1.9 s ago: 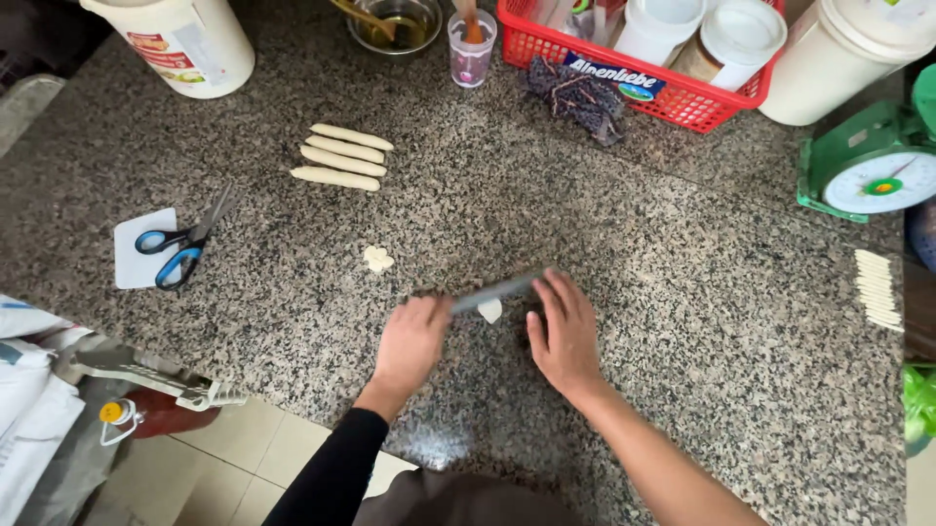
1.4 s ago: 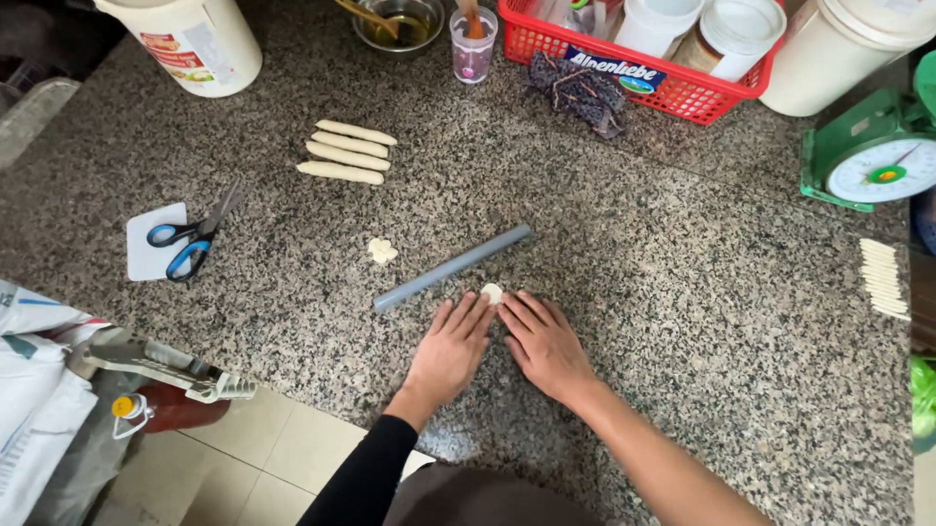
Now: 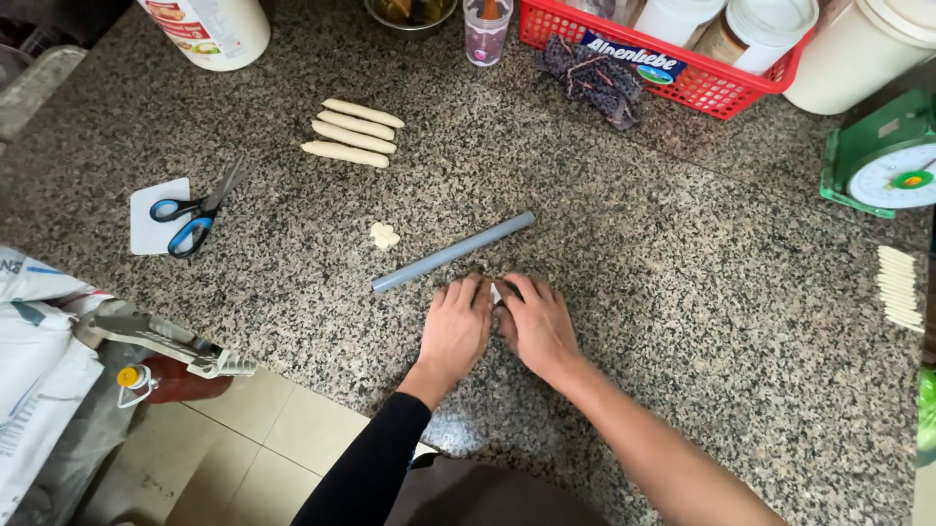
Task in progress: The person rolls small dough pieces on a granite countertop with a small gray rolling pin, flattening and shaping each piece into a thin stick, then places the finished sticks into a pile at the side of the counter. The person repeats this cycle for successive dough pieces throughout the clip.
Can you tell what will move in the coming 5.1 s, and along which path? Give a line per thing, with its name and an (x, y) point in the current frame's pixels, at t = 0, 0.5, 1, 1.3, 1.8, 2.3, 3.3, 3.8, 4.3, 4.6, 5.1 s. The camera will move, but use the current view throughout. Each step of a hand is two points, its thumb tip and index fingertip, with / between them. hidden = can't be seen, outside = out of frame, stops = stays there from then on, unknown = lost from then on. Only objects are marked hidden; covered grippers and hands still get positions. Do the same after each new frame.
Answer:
small dough piece: (496, 294) (493, 293) (491, 293) (491, 295) (492, 298) (492, 300) (493, 312) (504, 330) (510, 317) (512, 318) (521, 328)
left hand: (490, 313)/(485, 284) (486, 321)/(484, 292) (487, 324)/(482, 296) (487, 331)/(481, 300) (485, 335)/(482, 301) (488, 336)/(483, 305) (481, 320)/(483, 308) (489, 342)/(497, 318) (504, 347)/(504, 305) (503, 334)/(504, 296) (514, 365)/(513, 323)
right hand: (505, 311)/(502, 286) (504, 321)/(500, 303) (499, 323)/(498, 305) (500, 329)/(498, 310) (499, 333)/(498, 309) (501, 335)/(499, 308) (500, 315)/(503, 306) (518, 350)/(519, 326) (514, 347)/(518, 310) (518, 341)/(526, 306) (511, 367)/(520, 331)

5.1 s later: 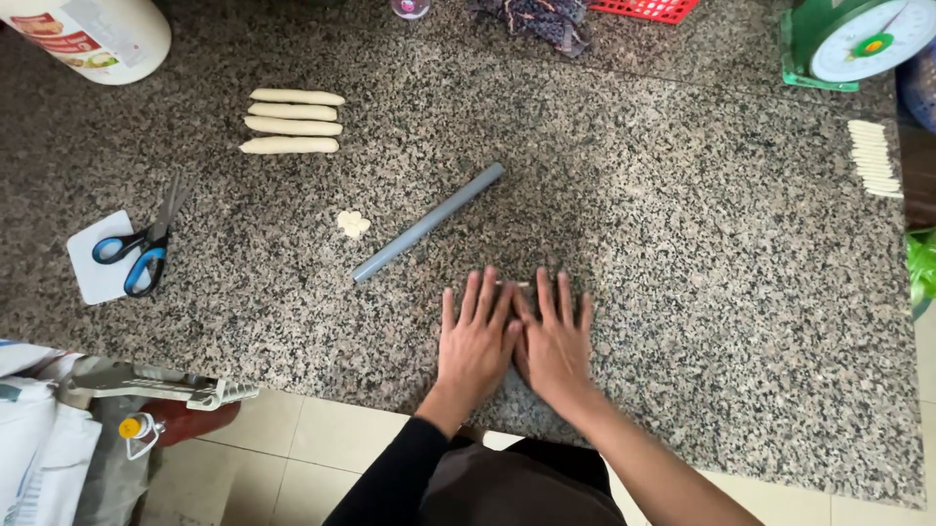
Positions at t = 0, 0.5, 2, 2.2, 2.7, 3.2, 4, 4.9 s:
small dough piece: (516, 283) (509, 280) (508, 273) (519, 268) (512, 263) (513, 263) (520, 275) (514, 272)
left hand: (518, 322)/(507, 280) (501, 308)/(493, 268) (496, 311)/(489, 269) (514, 300)/(506, 259) (501, 290)/(495, 252) (498, 282)/(491, 244) (508, 305)/(506, 266) (492, 305)/(490, 264)
right hand: (515, 325)/(516, 286) (516, 316)/(519, 275) (526, 313)/(528, 272) (516, 304)/(517, 263) (523, 291)/(526, 252) (527, 286)/(532, 249) (525, 308)/(524, 270) (528, 304)/(532, 263)

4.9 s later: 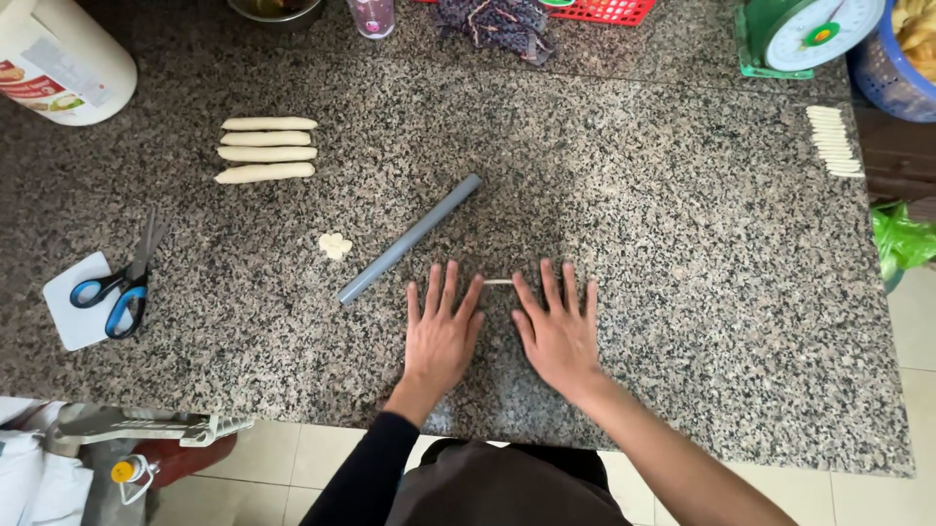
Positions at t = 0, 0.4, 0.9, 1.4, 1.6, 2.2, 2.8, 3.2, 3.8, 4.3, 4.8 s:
small dough piece: (499, 282) (499, 281) (497, 289) (540, 279) (655, 263) (900, 200) (867, 169) (862, 171) (874, 168) (864, 181) (864, 181)
left hand: (480, 316)/(475, 276) (479, 315)/(476, 276) (474, 297)/(472, 281) (526, 286)/(524, 278) (658, 275)/(654, 268) (925, 195)/(922, 190) (892, 153)/(892, 150) (887, 157)/(884, 151) (891, 164)/(899, 145) outside (768, 251)/(769, 205)
right hand: (514, 312)/(515, 271) (519, 314)/(518, 273) (521, 294)/(523, 281) (572, 281)/(577, 275) (703, 263)/(710, 256) outside (933, 158)/(935, 154) (929, 159)/(929, 155) outside outside/(926, 186) (771, 187)/(713, 188)

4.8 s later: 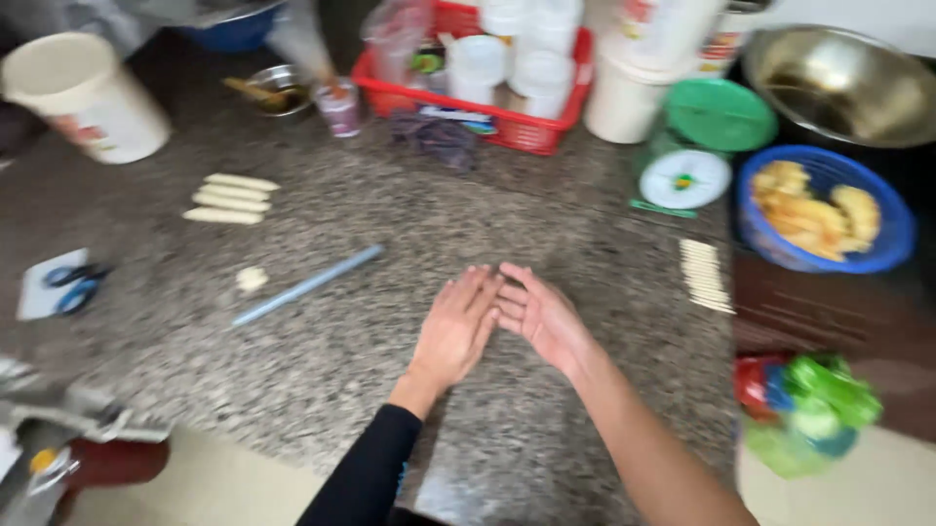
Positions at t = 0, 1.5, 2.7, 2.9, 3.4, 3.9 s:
gray rolling pin: (309, 285) (309, 285) (309, 285) (309, 285) (309, 285) (450, 279)
small dough piece: hidden (212, 275) (339, 306) (336, 305) stops
left hand: (494, 313)/(497, 276) (199, 281)/(206, 274) (331, 302)/(346, 285) (330, 304)/(340, 276) (316, 321)/(321, 293) (321, 327)/(324, 296)
right hand: (528, 271)/(498, 267) (227, 289)/(223, 272) (330, 320)/(333, 300) (323, 324)/(327, 296) (328, 321)/(332, 297) (422, 283)/(437, 264)

